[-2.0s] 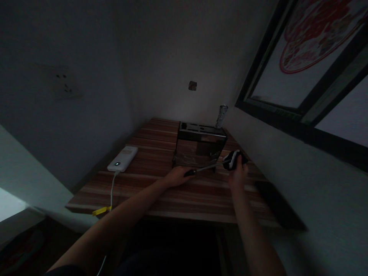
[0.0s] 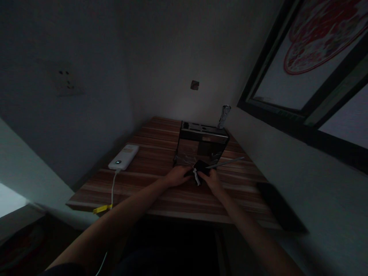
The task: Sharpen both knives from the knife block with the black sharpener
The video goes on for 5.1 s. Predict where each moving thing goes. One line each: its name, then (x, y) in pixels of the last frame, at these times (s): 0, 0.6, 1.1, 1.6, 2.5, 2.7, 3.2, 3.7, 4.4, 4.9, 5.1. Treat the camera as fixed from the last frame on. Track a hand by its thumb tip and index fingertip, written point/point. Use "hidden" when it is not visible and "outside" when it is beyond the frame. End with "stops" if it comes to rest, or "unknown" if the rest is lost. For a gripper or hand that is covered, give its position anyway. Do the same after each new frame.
black cloth with white trim: (200, 171) (209, 167) (231, 161) (239, 160) (203, 170) (201, 170) (201, 170) (208, 168) (234, 162) (242, 162) (241, 162)
right hand: (198, 173)/(199, 171) (208, 165)/(207, 162) (235, 158)/(234, 154) (244, 158)/(244, 156) (203, 167)/(202, 165) (198, 170)/(198, 168) (199, 169)/(200, 168) (207, 165)/(206, 163) (240, 159)/(238, 156) (248, 159)/(247, 157) (247, 160)/(245, 158)

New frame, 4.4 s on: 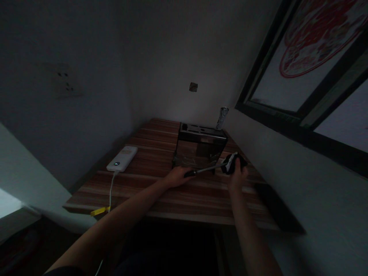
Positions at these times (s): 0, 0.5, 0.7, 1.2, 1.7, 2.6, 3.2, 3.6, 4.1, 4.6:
black cloth with white trim: (232, 163) (240, 163) (238, 163) (219, 166) (199, 171) (206, 170) (236, 163) (240, 163) (233, 162) (209, 168)
right hand: (237, 160)/(236, 157) (246, 161)/(244, 158) (245, 161)/(242, 159) (221, 163)/(218, 161) (197, 172)/(198, 169) (205, 167)/(204, 165) (242, 161)/(241, 158) (245, 161)/(244, 159) (238, 160)/(237, 158) (207, 166)/(207, 163)

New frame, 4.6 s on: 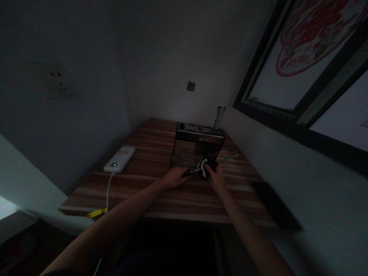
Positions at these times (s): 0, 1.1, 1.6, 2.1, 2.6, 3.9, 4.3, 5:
black-handled sharpening steel: (205, 166) (208, 164) (206, 166) (207, 169) (207, 172) (205, 154) (188, 123) (185, 83)
black cloth with white trim: (207, 167) (203, 170) (222, 161) (235, 161) (245, 164) (226, 162) (204, 170) (200, 176)
left hand: (191, 177)/(193, 173) (190, 176)/(193, 170) (192, 176)/(193, 172) (193, 178)/(196, 171) (192, 179)/(195, 173) (187, 169)/(187, 165) (167, 135)/(169, 129) (165, 72)/(159, 64)
right hand: (205, 165)/(205, 162) (201, 167)/(199, 165) (225, 158)/(224, 154) (240, 158)/(240, 155) (250, 161)/(249, 159) (233, 159)/(229, 156) (211, 166)/(208, 161) (209, 167)/(200, 165)

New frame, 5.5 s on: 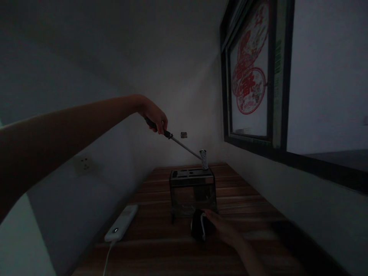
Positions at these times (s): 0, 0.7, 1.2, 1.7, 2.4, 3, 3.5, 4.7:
black-handled sharpening steel: (175, 140) (178, 143) (181, 147) (184, 149) (189, 162) (192, 172) (192, 173) (190, 169)
left hand: (164, 135)/(164, 135) (171, 129)/(172, 126) (173, 132)/(175, 131) (177, 135)/(180, 134) unknown

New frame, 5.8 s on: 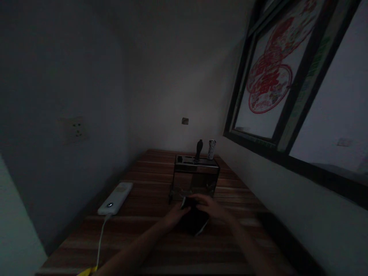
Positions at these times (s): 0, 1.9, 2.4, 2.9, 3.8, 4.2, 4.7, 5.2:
black cloth with white trim: (194, 217) (194, 220) (195, 220) (195, 220) (190, 221) (183, 217) stops
steel cleaver with silver handle: (207, 169) (207, 168) (212, 144) (223, 110) (204, 183) (200, 186) stops
left hand: (192, 209)/(194, 204) (193, 209)/(193, 212) (192, 209)/(193, 212) (193, 208)/(194, 212) (189, 209)/(190, 208) (181, 206)/(181, 208) (181, 213)/(181, 208) (176, 220)/(180, 203)
right hand: (197, 209)/(190, 199) (210, 156)/(210, 156) (216, 135)/(218, 136) (234, 108)/(239, 115) (196, 201)/(201, 207) (191, 205)/(194, 209) stops

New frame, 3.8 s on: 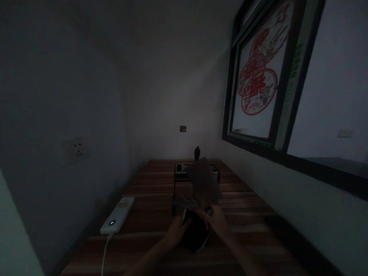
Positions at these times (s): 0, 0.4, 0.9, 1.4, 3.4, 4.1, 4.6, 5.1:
black cloth with white trim: (195, 230) (188, 227) (188, 226) (186, 229) (205, 209) (202, 200) (196, 189) (187, 169)
steel cleaver with silver handle: (206, 189) (202, 192) (202, 192) (200, 191) (195, 187) (194, 184) (195, 182) (201, 192)
left hand: (193, 217)/(195, 216) (184, 215)/(185, 217) (186, 222)/(186, 217) (181, 230)/(184, 212) (211, 228)/(221, 212) (212, 221)/(218, 204) (207, 204)/(214, 190) (199, 178)/(203, 165)
right hand: (199, 208)/(205, 214) (195, 213)/(199, 216) (198, 215)/(200, 220) (198, 214)/(199, 219) (199, 217)/(200, 202) (201, 218)/(203, 200) (198, 217)/(198, 212) (196, 217)/(200, 218)

